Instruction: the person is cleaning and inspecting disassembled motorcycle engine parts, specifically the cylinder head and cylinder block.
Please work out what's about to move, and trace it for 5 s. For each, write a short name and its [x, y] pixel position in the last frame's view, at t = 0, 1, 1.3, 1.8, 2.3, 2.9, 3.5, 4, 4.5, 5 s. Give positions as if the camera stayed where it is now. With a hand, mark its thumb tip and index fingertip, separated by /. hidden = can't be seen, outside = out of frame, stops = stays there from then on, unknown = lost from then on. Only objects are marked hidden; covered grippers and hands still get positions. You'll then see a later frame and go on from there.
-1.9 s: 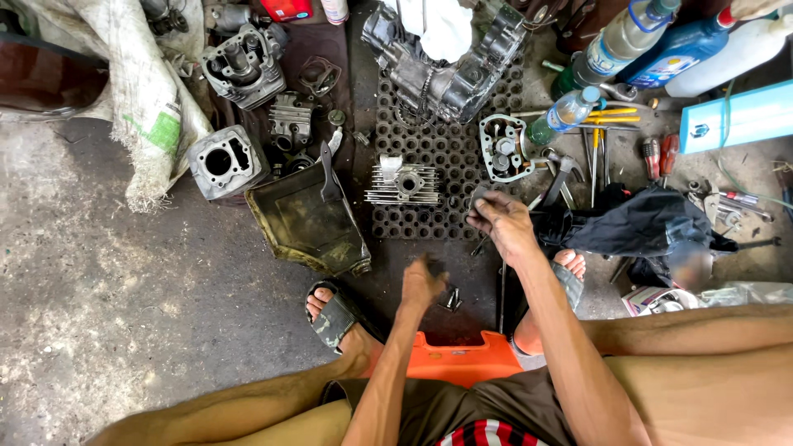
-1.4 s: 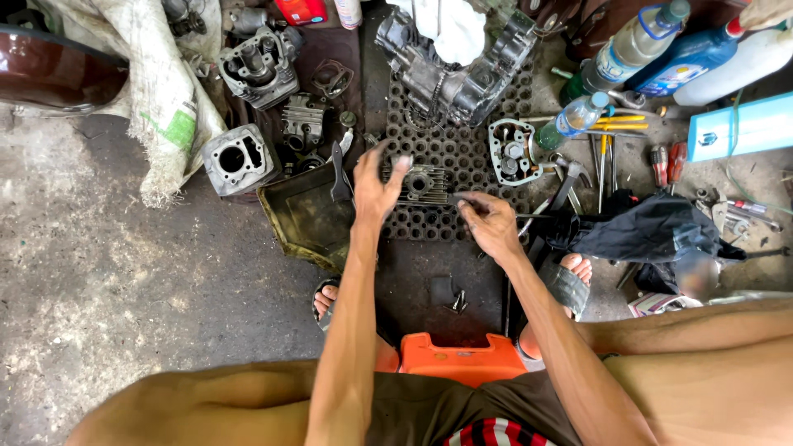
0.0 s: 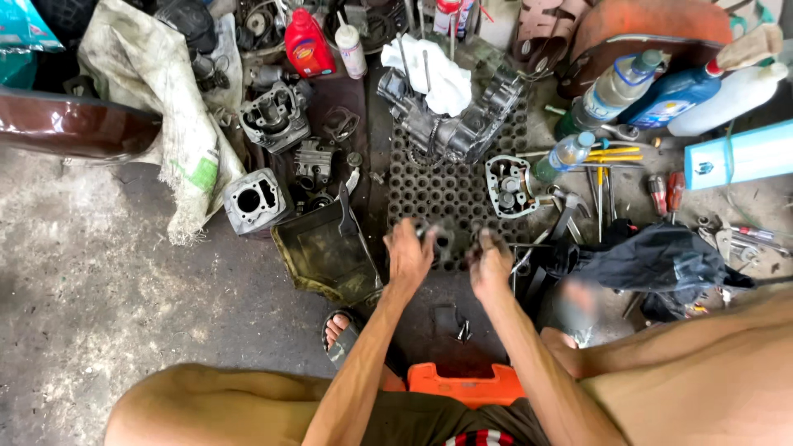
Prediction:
finned metal cylinder head: [440, 243] [425, 248] [427, 248] [426, 239] [431, 237] [424, 242] stops
small folded sandpaper piece: [478, 242] [447, 236] [446, 238] [440, 219] [457, 231] [445, 227] [440, 223] [448, 230] stops
left hand: [435, 231]/[417, 231] [394, 240]/[402, 243] [400, 241]/[399, 240] [399, 235]/[403, 232] [404, 225]/[412, 229] [394, 235]/[407, 239] [392, 232]/[404, 234] [394, 236]/[409, 241] stops
right hand: [480, 231]/[482, 233] [436, 237]/[441, 231] [434, 237]/[438, 230] [432, 226]/[435, 222] [443, 229]/[447, 226] [435, 231]/[436, 226] [431, 224]/[434, 221] [437, 232]/[441, 228] stops

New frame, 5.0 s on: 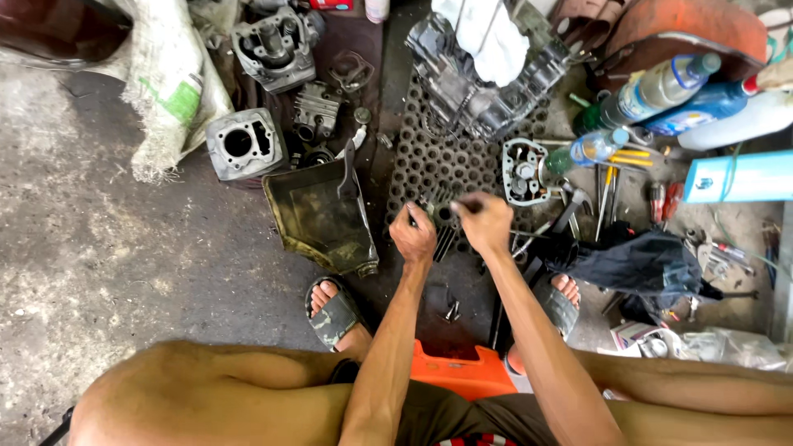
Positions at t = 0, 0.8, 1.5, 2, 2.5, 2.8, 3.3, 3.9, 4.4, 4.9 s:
small folded sandpaper piece: [466, 206] [462, 200] [462, 205] [461, 205] [463, 208] [463, 202] [466, 210] [468, 215] [381, 263] [415, 275]
right hand: [455, 207]/[458, 202] [449, 205]/[452, 199] [453, 208]/[453, 205] [449, 207]/[453, 203] [452, 211]/[454, 207] [450, 206]/[452, 202] [453, 213]/[455, 208] [454, 214]/[457, 209] [386, 266]/[385, 267] [352, 239]/[357, 242]

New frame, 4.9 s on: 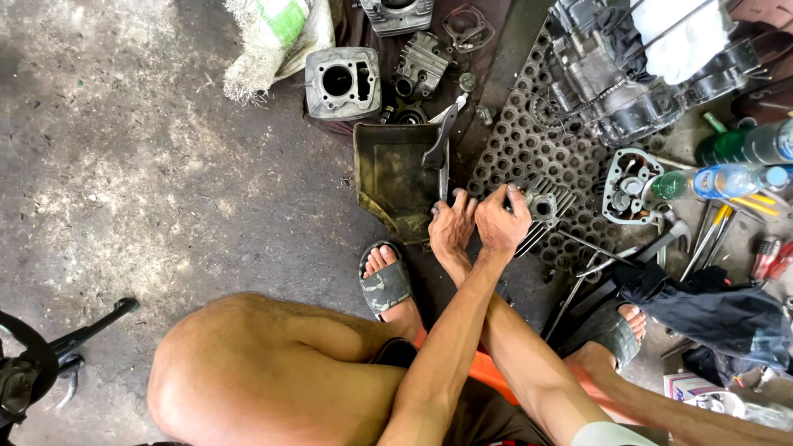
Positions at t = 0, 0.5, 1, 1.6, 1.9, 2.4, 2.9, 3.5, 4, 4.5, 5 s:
small folded sandpaper piece: [491, 263] [518, 283] [579, 203] [574, 197] [573, 189] [578, 215] [579, 204] [580, 205] [594, 200] [581, 205] [571, 205]
right hand: [435, 208]/[439, 213] [508, 275]/[511, 272] [560, 206]/[565, 199] [552, 203]/[558, 199] [561, 191]/[565, 186] [562, 212]/[566, 207] [564, 206]/[566, 199] [566, 208]/[567, 202] [575, 202]/[575, 195] [570, 203]/[570, 198] [561, 210]/[566, 207]

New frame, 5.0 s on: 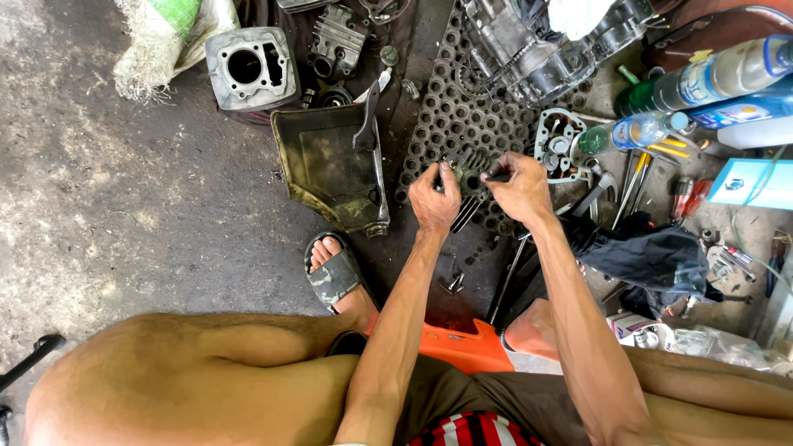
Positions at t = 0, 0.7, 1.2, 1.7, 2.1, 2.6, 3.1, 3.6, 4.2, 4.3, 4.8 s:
finned metal cylinder head: [466, 186] [468, 185] [460, 184] [446, 184] stops
small folded sandpaper piece: [496, 176] [515, 205] [530, 201] hidden hidden hidden hidden hidden hidden hidden hidden
black cloth rag: [650, 254] [650, 254] [650, 254] [650, 254] [650, 254] [655, 263] [623, 245] [650, 232] [612, 221] [615, 214] [578, 207]
left hand: [443, 167]/[448, 185] [445, 167]/[449, 184] [459, 165]/[453, 177] [475, 171]/[455, 174] [616, 225]/[613, 201] [606, 225]/[587, 209] [635, 275]/[614, 260] outside/[776, 280] [787, 284]/[760, 268] outside/[765, 259] [712, 237]/[649, 215]
right hand: [487, 182]/[490, 179] [500, 207]/[506, 204] [527, 200]/[531, 199] [593, 218]/[592, 218] [566, 227]/[582, 209] [650, 276]/[659, 275] [705, 283]/[706, 286] [768, 302]/outside [790, 291]/[773, 264] [783, 289]/[775, 259] [753, 274]/[727, 286]

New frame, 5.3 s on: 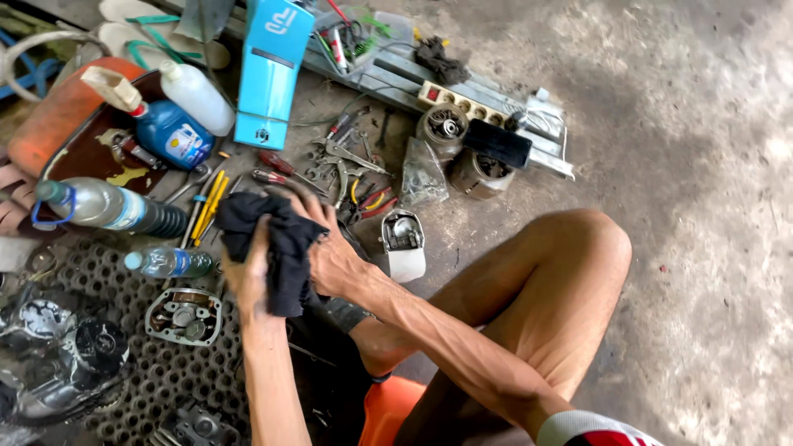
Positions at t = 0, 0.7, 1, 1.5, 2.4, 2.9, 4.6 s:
black cloth rag: [275, 245] [285, 148] [330, 203] [303, 217] [360, 254] [344, 194] [316, 159]
left hand: [265, 208]/[243, 212] [259, 122]/[233, 115] [340, 160]/[304, 166] [277, 194]/[259, 201] [338, 277]/[342, 266] [312, 259]/[307, 235] [233, 241]/[252, 217]
right hand: [280, 242]/[268, 216] [370, 143]/[360, 67] [337, 217]/[341, 208] [339, 239]/[344, 234] [394, 238]/[393, 247] [385, 192]/[384, 185] [261, 220]/[258, 195]

